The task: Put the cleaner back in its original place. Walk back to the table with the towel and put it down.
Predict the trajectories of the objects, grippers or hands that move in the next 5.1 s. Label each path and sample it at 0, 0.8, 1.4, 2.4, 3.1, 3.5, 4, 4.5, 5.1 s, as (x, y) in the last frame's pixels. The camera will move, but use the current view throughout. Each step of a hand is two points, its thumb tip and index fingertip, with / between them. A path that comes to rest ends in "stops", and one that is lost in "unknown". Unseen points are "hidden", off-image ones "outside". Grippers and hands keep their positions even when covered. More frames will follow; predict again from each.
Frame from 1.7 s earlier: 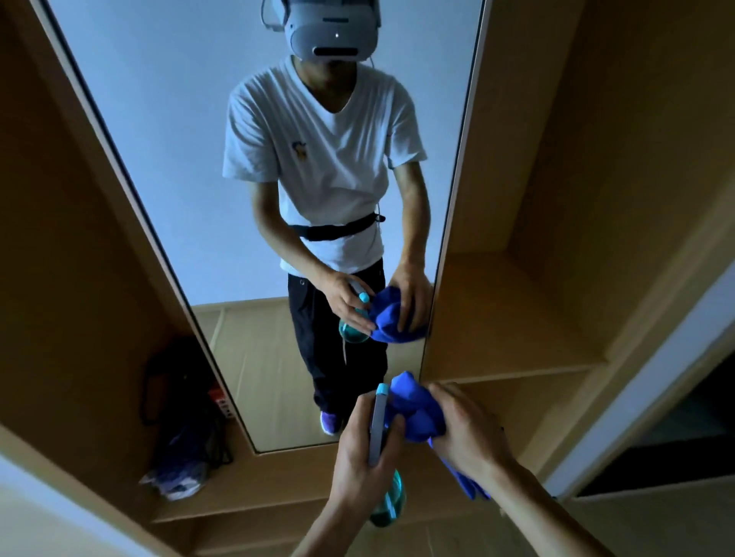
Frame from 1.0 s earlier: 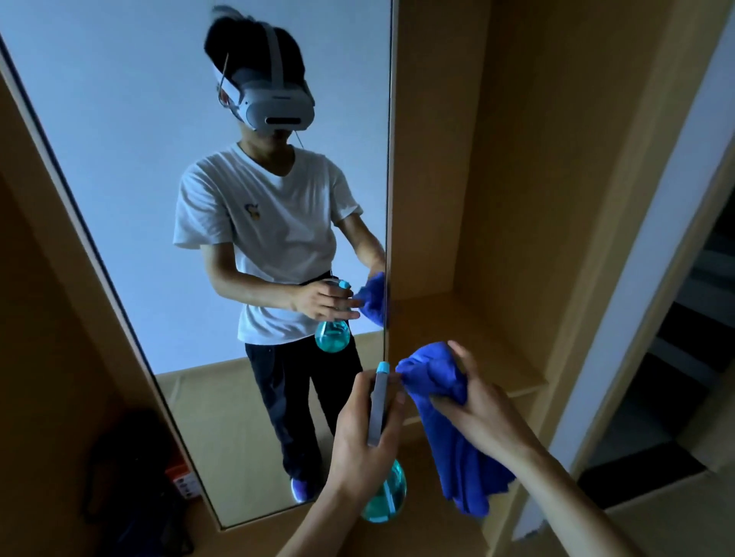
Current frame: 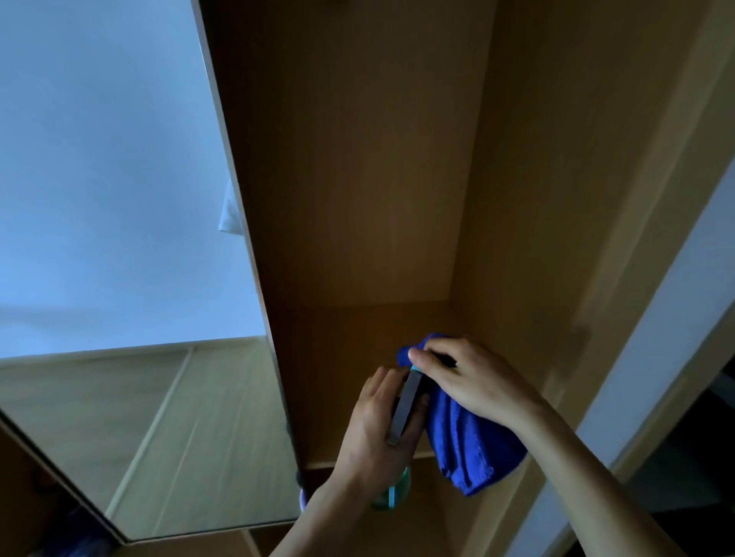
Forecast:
teal spray bottle: (396, 448) (385, 416) (407, 389) (406, 393) (401, 394) (401, 394) (401, 394) hidden hidden
blue towel: (459, 427) (437, 400) (455, 408) (454, 408) (483, 439) (536, 463) outside hidden hidden
left hand: (429, 396)/(425, 381) (406, 363)/(405, 356) (422, 352)/(398, 341) (421, 387)/(386, 344) (472, 394)/(461, 383) (542, 408)/(533, 389) outside/(705, 544) unknown
right hand: (410, 345)/(428, 378) (415, 353)/(401, 336) (442, 379)/(450, 369) (444, 380)/(451, 372) (475, 386)/(477, 397) (559, 399)/(545, 415) outside unknown

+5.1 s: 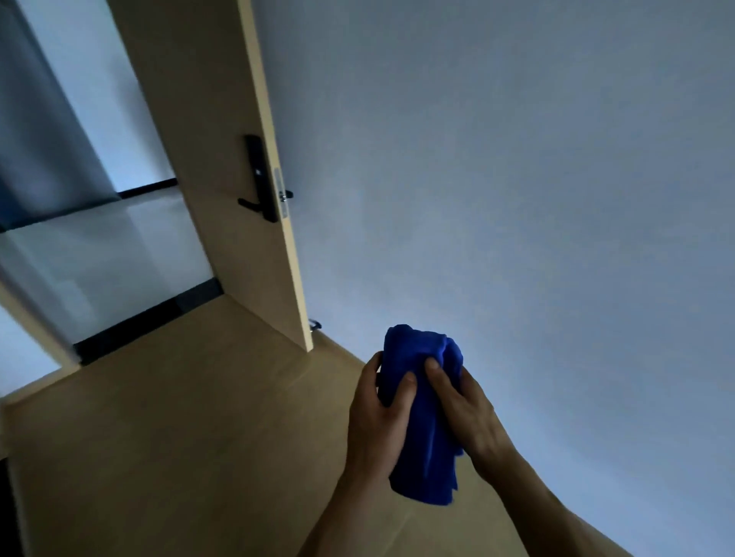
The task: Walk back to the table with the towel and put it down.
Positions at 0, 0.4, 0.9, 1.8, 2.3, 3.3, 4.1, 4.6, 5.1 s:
blue towel: (423, 416) (561, 444) (719, 517) hidden hidden hidden hidden hidden hidden
left hand: (416, 370)/(397, 349) (562, 397)/(536, 370) outside/(720, 433) unknown
right hand: (431, 355)/(422, 369) (585, 401)/(566, 407) outside unknown

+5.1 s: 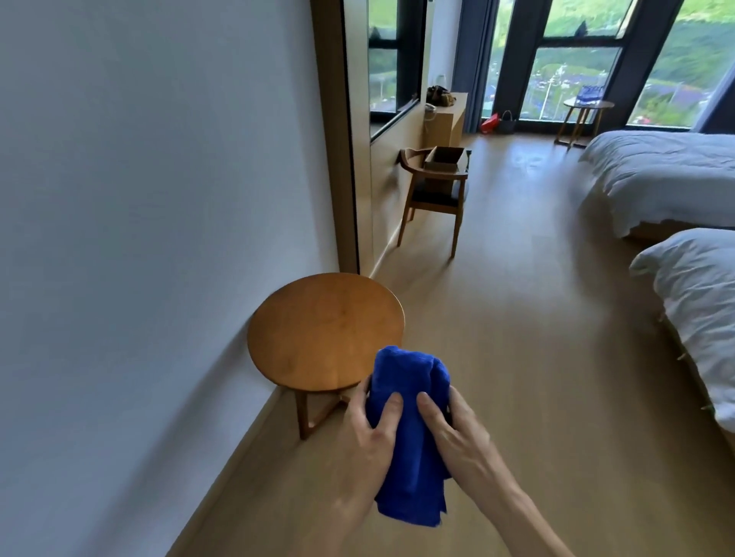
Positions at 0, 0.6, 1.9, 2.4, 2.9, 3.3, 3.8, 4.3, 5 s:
blue towel: (410, 436) (430, 313) (357, 231) (347, 250) (344, 255) (338, 259) (335, 275) (339, 300) (336, 323)
left hand: (399, 390)/(389, 371) (417, 291)/(417, 287) unknown
right hand: (422, 391)/(414, 392) (431, 285)/(428, 287) (345, 221)/(349, 225) (338, 243)/(338, 243) (334, 243)/(330, 246) (330, 243)/(324, 244) (330, 255)/(331, 257) (334, 280)/(333, 280) (346, 318)/(335, 318)

